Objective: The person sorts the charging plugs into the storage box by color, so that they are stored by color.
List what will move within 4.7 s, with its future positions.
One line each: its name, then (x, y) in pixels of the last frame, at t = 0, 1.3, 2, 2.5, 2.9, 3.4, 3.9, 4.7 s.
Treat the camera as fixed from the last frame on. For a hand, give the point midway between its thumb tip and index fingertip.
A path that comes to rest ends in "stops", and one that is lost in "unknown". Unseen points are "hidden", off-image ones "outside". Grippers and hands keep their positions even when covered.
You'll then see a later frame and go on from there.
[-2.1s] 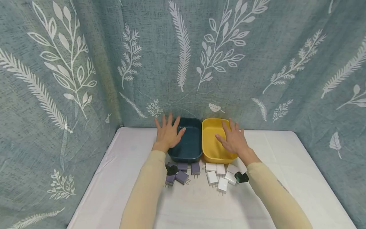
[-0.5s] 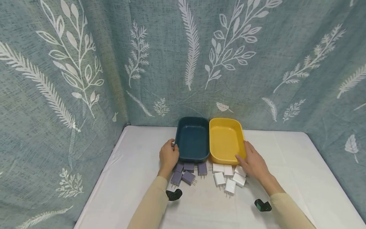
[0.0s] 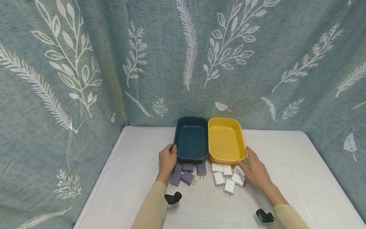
right hand: (234, 153) (235, 168) (235, 168) (237, 169) (237, 169) (237, 171) (238, 170) (235, 167)

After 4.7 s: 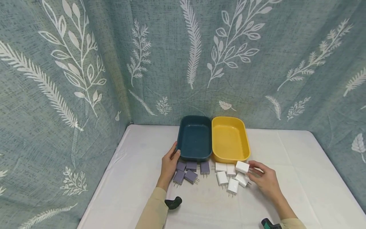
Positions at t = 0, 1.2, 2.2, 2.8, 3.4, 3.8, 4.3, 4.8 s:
white charging plug: (242, 167) (233, 159) (226, 147) (220, 152) stops
right hand: (239, 167) (230, 158) (223, 147) (221, 145) (224, 149) (227, 153) (230, 160) (232, 167)

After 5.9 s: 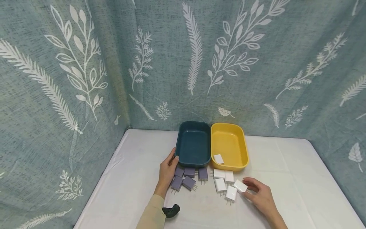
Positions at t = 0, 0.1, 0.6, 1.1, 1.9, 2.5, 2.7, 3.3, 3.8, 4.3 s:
white charging plug: (240, 186) (240, 186) (241, 187) (241, 187) (241, 185) (240, 182) (239, 181) (235, 178) (234, 177) (234, 173)
right hand: (233, 183) (233, 183) (234, 185) (234, 186) (236, 183) (235, 181) (234, 179) (231, 175) (231, 174) (231, 171)

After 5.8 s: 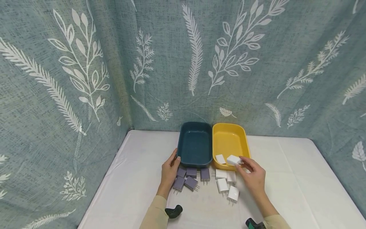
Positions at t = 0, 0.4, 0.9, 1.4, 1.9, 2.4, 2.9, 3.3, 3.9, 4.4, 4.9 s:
white charging plug: (233, 160) (233, 157) (234, 156) (233, 153) (233, 152) (231, 149) (229, 147) (229, 146) (228, 144) (237, 153) (237, 153)
right hand: (229, 160) (228, 158) (229, 155) (228, 154) (227, 152) (225, 150) (223, 148) (223, 146) (222, 144) (221, 144) (222, 147)

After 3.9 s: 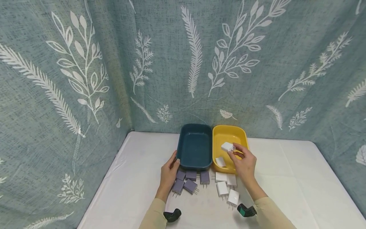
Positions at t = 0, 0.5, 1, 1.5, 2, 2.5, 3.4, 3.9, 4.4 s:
white charging plug: (228, 147) (236, 157) stops
right hand: (222, 147) (221, 146) (222, 149) (221, 151) (222, 155) (223, 159) (222, 168) (221, 172) (222, 174)

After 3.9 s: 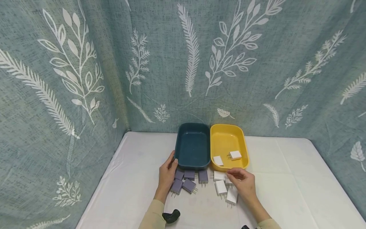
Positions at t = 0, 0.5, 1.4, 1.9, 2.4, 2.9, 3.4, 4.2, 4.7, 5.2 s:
right hand: (219, 171) (220, 173) (221, 180) (222, 179) (221, 178) (221, 178) (220, 179) (221, 180) (223, 178) (223, 178)

